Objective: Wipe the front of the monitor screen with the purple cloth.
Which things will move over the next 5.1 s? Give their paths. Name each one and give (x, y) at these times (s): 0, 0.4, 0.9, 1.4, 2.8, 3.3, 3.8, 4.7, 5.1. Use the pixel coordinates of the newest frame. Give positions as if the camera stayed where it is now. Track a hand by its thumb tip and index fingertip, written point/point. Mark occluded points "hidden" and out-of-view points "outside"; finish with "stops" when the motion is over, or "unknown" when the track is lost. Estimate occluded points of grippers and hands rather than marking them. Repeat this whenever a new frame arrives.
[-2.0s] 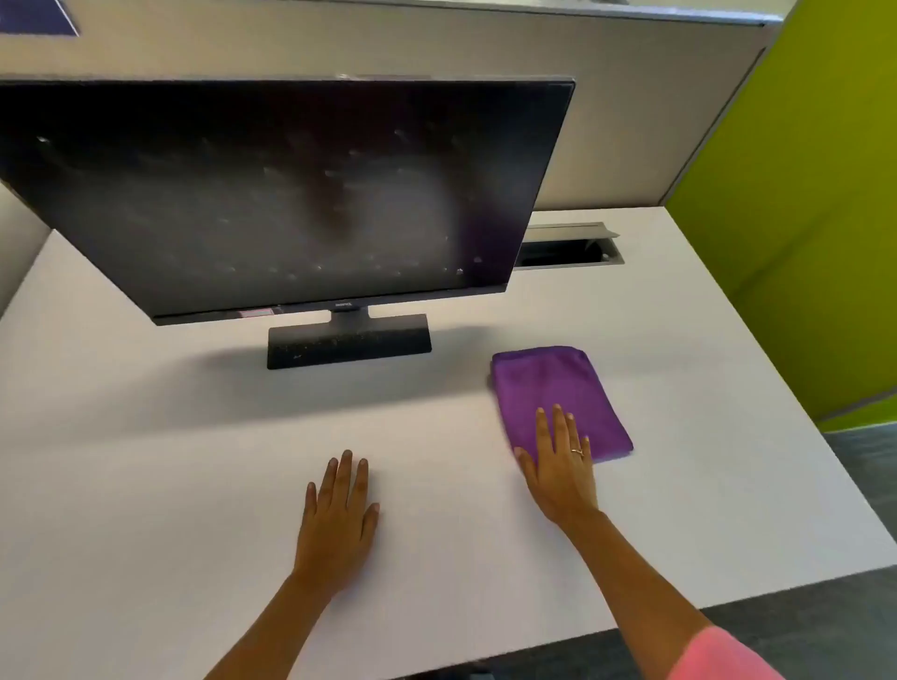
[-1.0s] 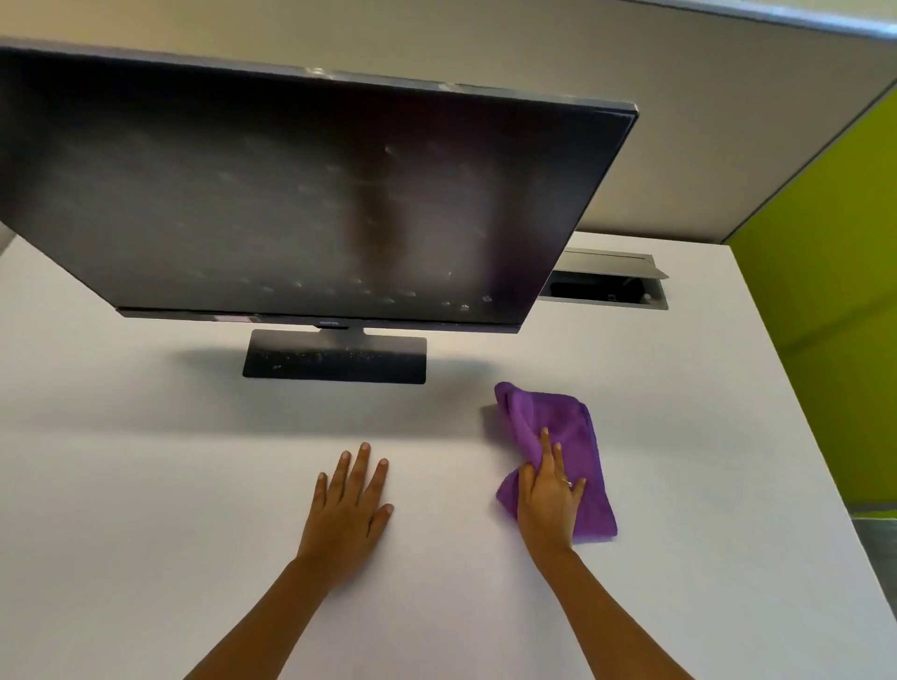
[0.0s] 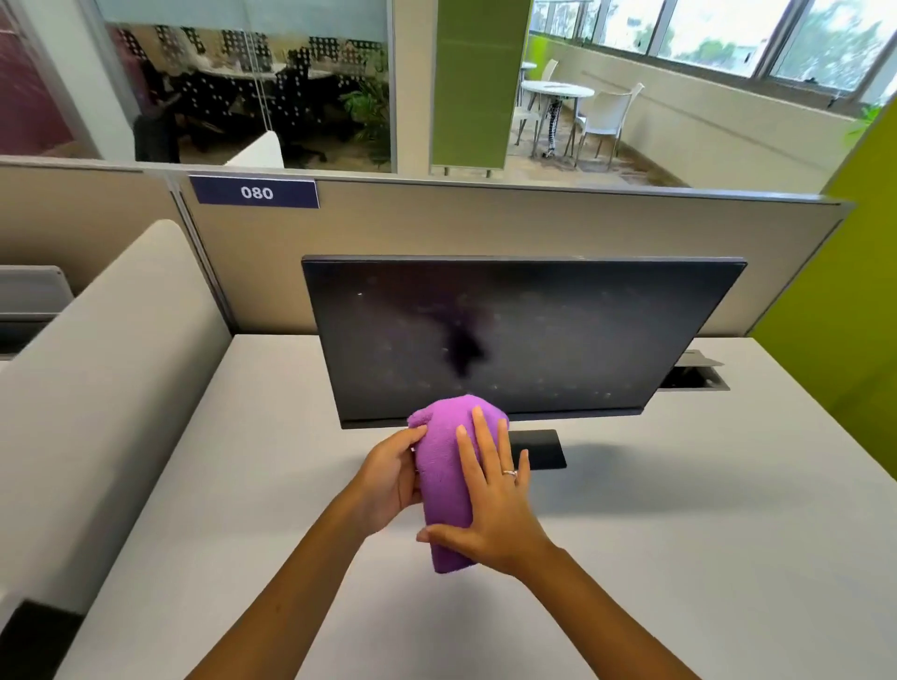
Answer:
purple cloth: (455, 474) (400, 420) (409, 292) (444, 300) (575, 305) (658, 306) (674, 302) (741, 306) (677, 325)
left hand: (419, 429)/(444, 432) (319, 346)/(322, 341) (274, 247)/(324, 251) (277, 254)/(323, 250) (379, 288)/(369, 247) (483, 285)/(469, 250) (530, 280)/(511, 256) (534, 280)/(511, 250) (439, 292)/(411, 257)
right hand: (420, 516)/(459, 424) (403, 410)/(414, 370) (367, 300)/(365, 242) (396, 292)/(377, 246) (528, 286)/(521, 249) (601, 284)/(595, 250) (620, 284)/(611, 252) (704, 319)/(717, 278) (645, 317)/(662, 273)

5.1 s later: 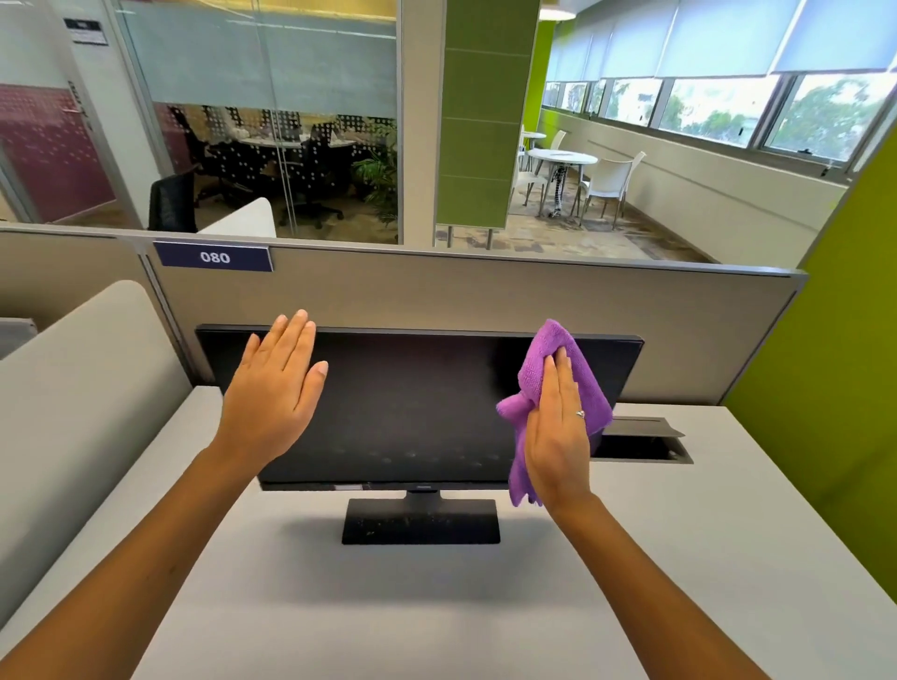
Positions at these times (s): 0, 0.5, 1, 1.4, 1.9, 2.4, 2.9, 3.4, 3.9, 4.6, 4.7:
purple cloth: (555, 404) (357, 385) (313, 380) (324, 417) (281, 407) (258, 387) (293, 414) (302, 444) (280, 412) (317, 513) (323, 516)
left hand: (314, 364)/(301, 327) (166, 334)/(195, 319) (153, 324)/(203, 321) (154, 321)/(207, 315) (147, 312)/(211, 318) (148, 314)/(210, 319) (148, 312)/(211, 319) (156, 323)/(212, 336) (181, 365)/(232, 385) (193, 390)/(240, 402) (192, 390)/(240, 402)
right hand: (528, 393)/(542, 350) (322, 401)/(309, 349) (269, 391)/(239, 354) (299, 417)/(266, 385) (244, 405)/(230, 357) (228, 378)/(203, 338) (272, 410)/(226, 374) (283, 448)/(239, 414) (264, 409)/(233, 371) (287, 514)/(259, 482) (291, 518)/(264, 483)

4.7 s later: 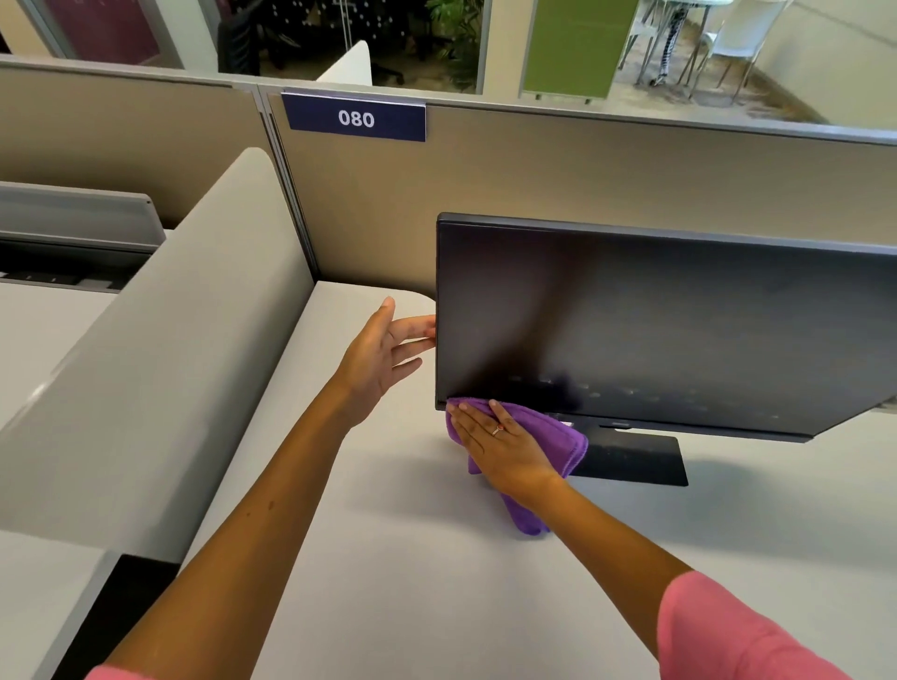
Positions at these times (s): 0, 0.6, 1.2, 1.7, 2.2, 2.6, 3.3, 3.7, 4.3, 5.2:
purple cloth: (521, 451) (524, 446) (504, 367) (525, 328) (656, 347) (544, 319) (717, 347) (663, 336) (642, 386) (665, 431)
left hand: (394, 302)/(441, 319) (411, 285)/(443, 293) (404, 216)/(449, 208) (410, 215)/(444, 199) (419, 220)/(454, 196) (418, 229)/(456, 204) (527, 255)/(517, 204) (521, 253)/(527, 197) (520, 254)/(529, 201) (538, 263)/(535, 204)
right hand: (480, 447)/(452, 410) (514, 454)/(514, 386) (486, 342)/(493, 283) (477, 325)/(474, 264) (637, 314)/(679, 259) (489, 309)/(484, 253) (730, 311)/(798, 261) (607, 310)/(634, 257) (599, 386)/(591, 328) (629, 436)/(592, 390)

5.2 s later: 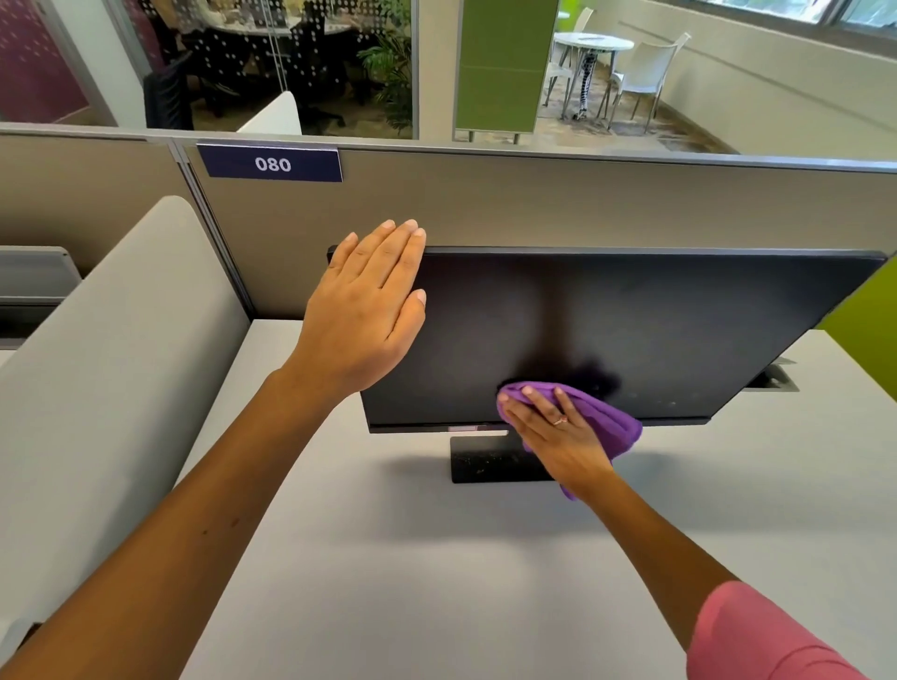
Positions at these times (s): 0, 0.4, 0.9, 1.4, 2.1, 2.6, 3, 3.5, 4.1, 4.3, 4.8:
purple cloth: (575, 426) (549, 368) (620, 406) (592, 362) (658, 338) (759, 358) (740, 350) (841, 341) (749, 408) (733, 433) (716, 448)
left hand: (416, 284)/(415, 233) (440, 279)/(436, 229) (500, 272)/(484, 231) (532, 266)/(518, 231) (560, 260)/(541, 228) (639, 281)/(612, 235) (701, 282)/(675, 235) (704, 290)/(680, 240) (641, 294)/(640, 237) stops
right hand: (549, 435)/(506, 396) (519, 366)/(493, 322) (593, 418)/(561, 367) (547, 371)/(517, 328) (614, 337)/(587, 297) (713, 356)/(714, 307) (683, 352)/(674, 309) (797, 323)/(816, 278) (710, 419)/(745, 359) (694, 435)/(712, 388) (731, 402)/(721, 400)

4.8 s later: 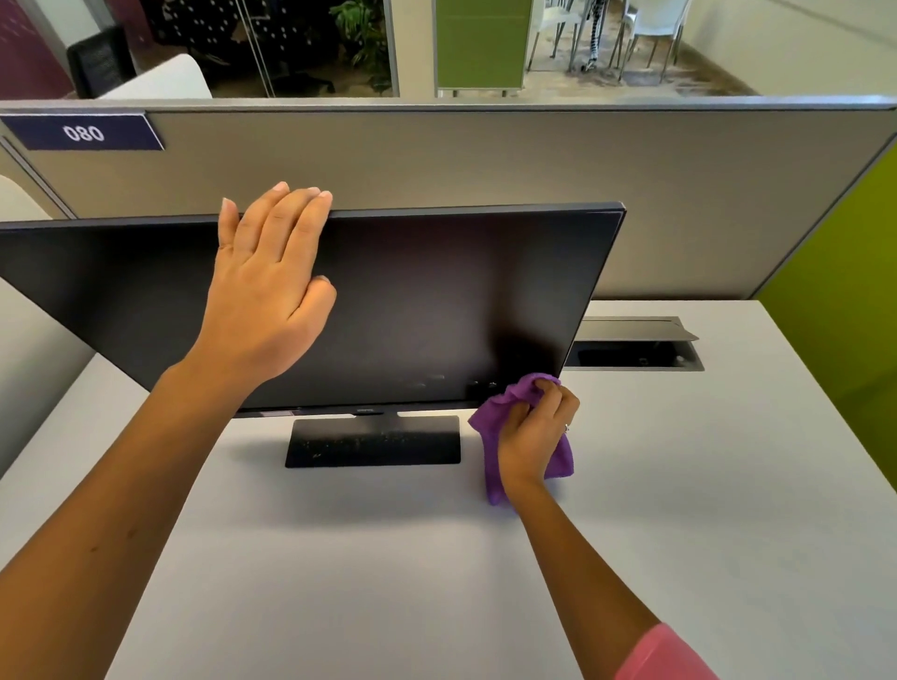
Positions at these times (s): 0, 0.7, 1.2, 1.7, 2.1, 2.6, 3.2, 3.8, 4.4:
purple cloth: (521, 437) (525, 438) (412, 431) (418, 423) (393, 419) (355, 449) (343, 446) (235, 450) (240, 446)
left hand: (314, 270)/(321, 196) (316, 270)/(327, 200) (310, 273)/(320, 192) (206, 272)/(201, 203) (114, 280)/(94, 212) (106, 289)/(94, 213) (98, 290)/(94, 215) (97, 416)/(139, 408) (119, 389)/(173, 390)
right hand: (543, 387)/(536, 384) (549, 386)/(543, 386) (416, 400)/(430, 386) (442, 386)/(456, 373) (392, 385)/(405, 369) (358, 410)/(361, 397) (317, 423)/(322, 403) (179, 464)/(194, 428) (211, 478)/(187, 427)

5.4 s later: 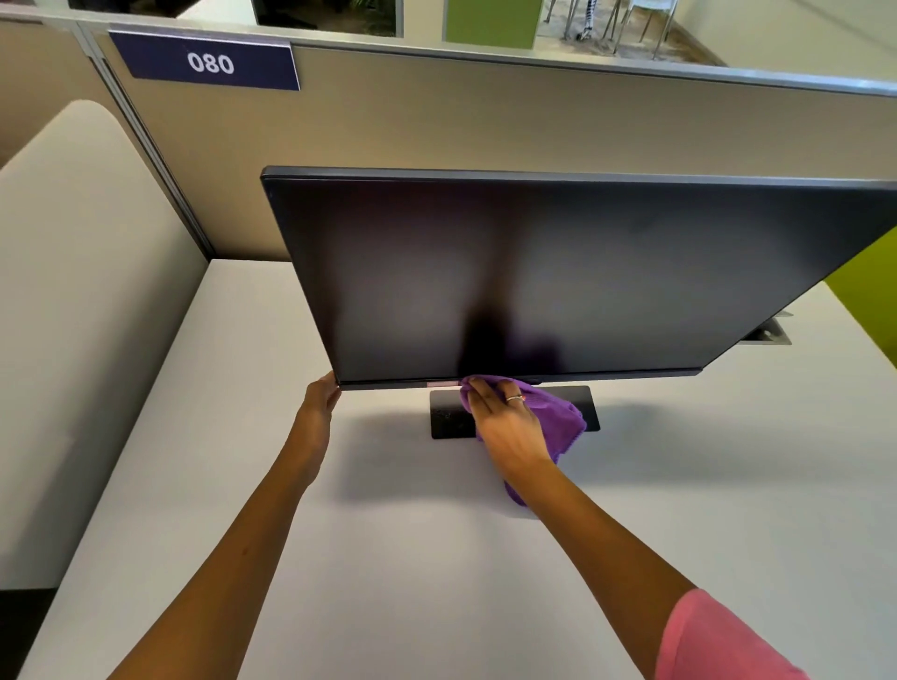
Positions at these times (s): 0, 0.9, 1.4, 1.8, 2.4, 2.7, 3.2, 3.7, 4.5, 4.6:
purple cloth: (527, 425) (520, 429) (632, 430) (672, 430) (669, 424) (736, 424) (739, 437) (715, 432) stops
left hand: (325, 381)/(346, 367) (363, 395)/(394, 389) (431, 387)/(462, 382) (468, 386)/(497, 384) (514, 378)/(533, 381) (523, 378)/(536, 381) stops
right hand: (492, 418)/(469, 367) (494, 419)/(471, 372) (591, 414)/(584, 372) (630, 413)/(622, 384) (649, 405)/(618, 365) (700, 401)/(684, 366) (713, 414)/(710, 377) (663, 438)/(665, 402) (708, 390)/(697, 373) (709, 396)/(698, 371)

